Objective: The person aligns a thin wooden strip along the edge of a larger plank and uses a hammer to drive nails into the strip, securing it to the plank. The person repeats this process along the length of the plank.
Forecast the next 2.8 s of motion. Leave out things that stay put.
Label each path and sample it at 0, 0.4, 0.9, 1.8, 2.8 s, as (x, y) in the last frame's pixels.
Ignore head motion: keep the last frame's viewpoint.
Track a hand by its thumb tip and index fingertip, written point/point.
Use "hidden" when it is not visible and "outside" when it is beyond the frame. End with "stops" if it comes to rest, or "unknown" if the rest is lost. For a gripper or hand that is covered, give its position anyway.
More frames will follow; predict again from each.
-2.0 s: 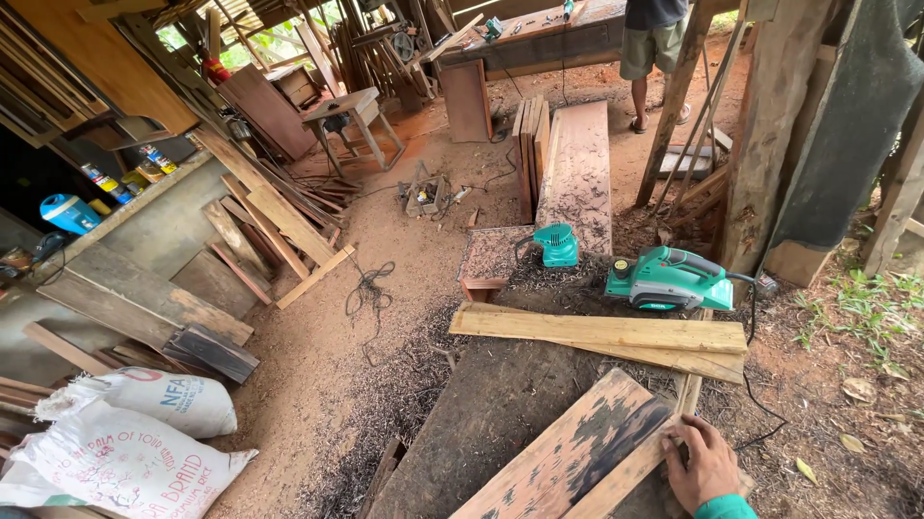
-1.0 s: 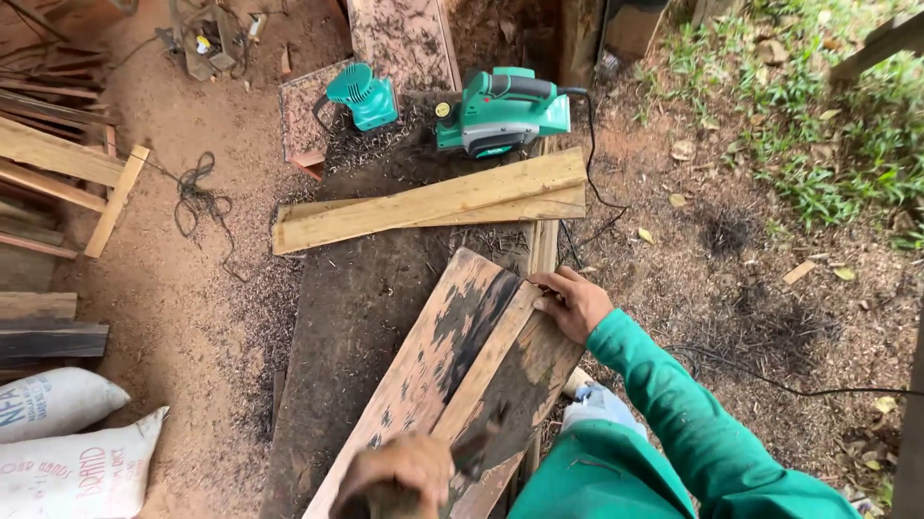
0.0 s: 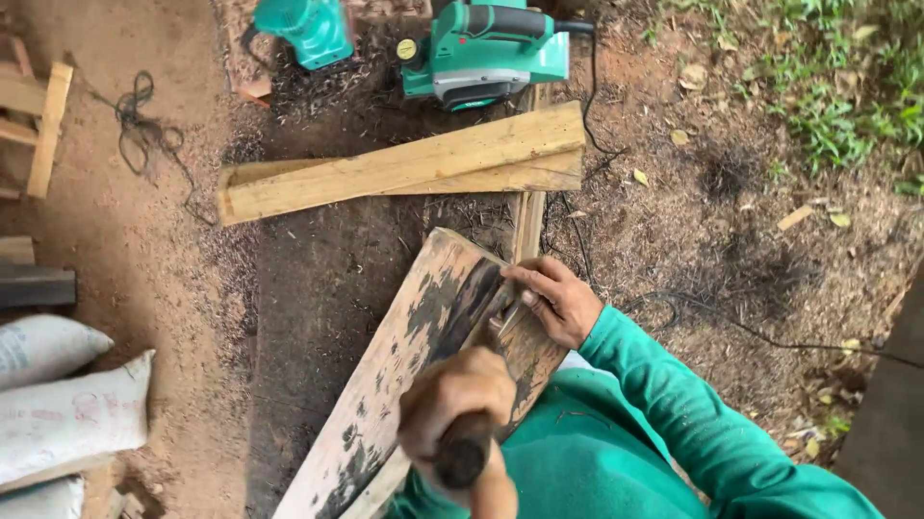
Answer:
steel claw hammer: (471, 411) (447, 379) outside outside outside
narrow wooden board with pale edge strip: (513, 360) outside outside (377, 510) (401, 493)
left hand: (488, 468)/(489, 399) (487, 410)/(469, 380) outside outside outside
right hand: (528, 294)/(506, 273) (519, 312)/(509, 297) unknown

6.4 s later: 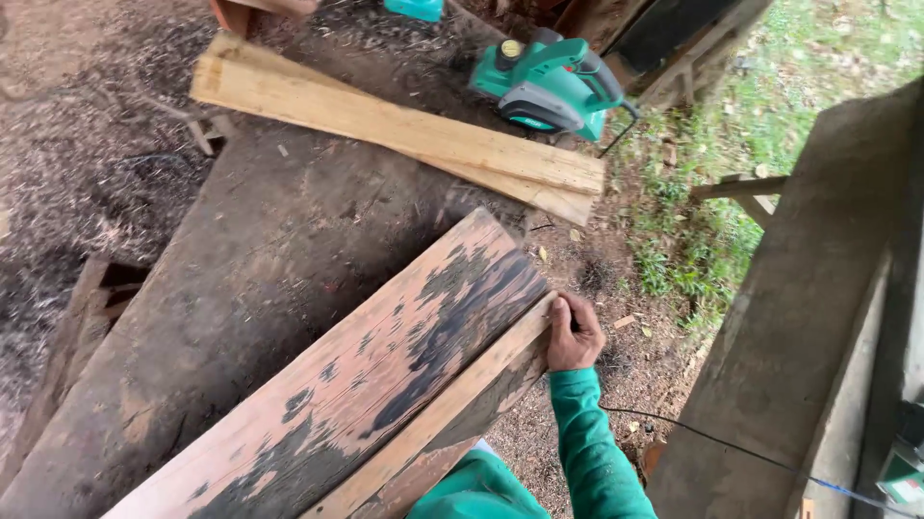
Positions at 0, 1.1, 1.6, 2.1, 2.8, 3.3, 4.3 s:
steel claw hammer: hidden outside outside outside outside outside (500, 367)
narrow wooden board with pale edge strip: (426, 440) outside (372, 507) (372, 500) (331, 513) (396, 459) (430, 440)
left hand: (194, 502)/(201, 482) outside outside outside outside unknown

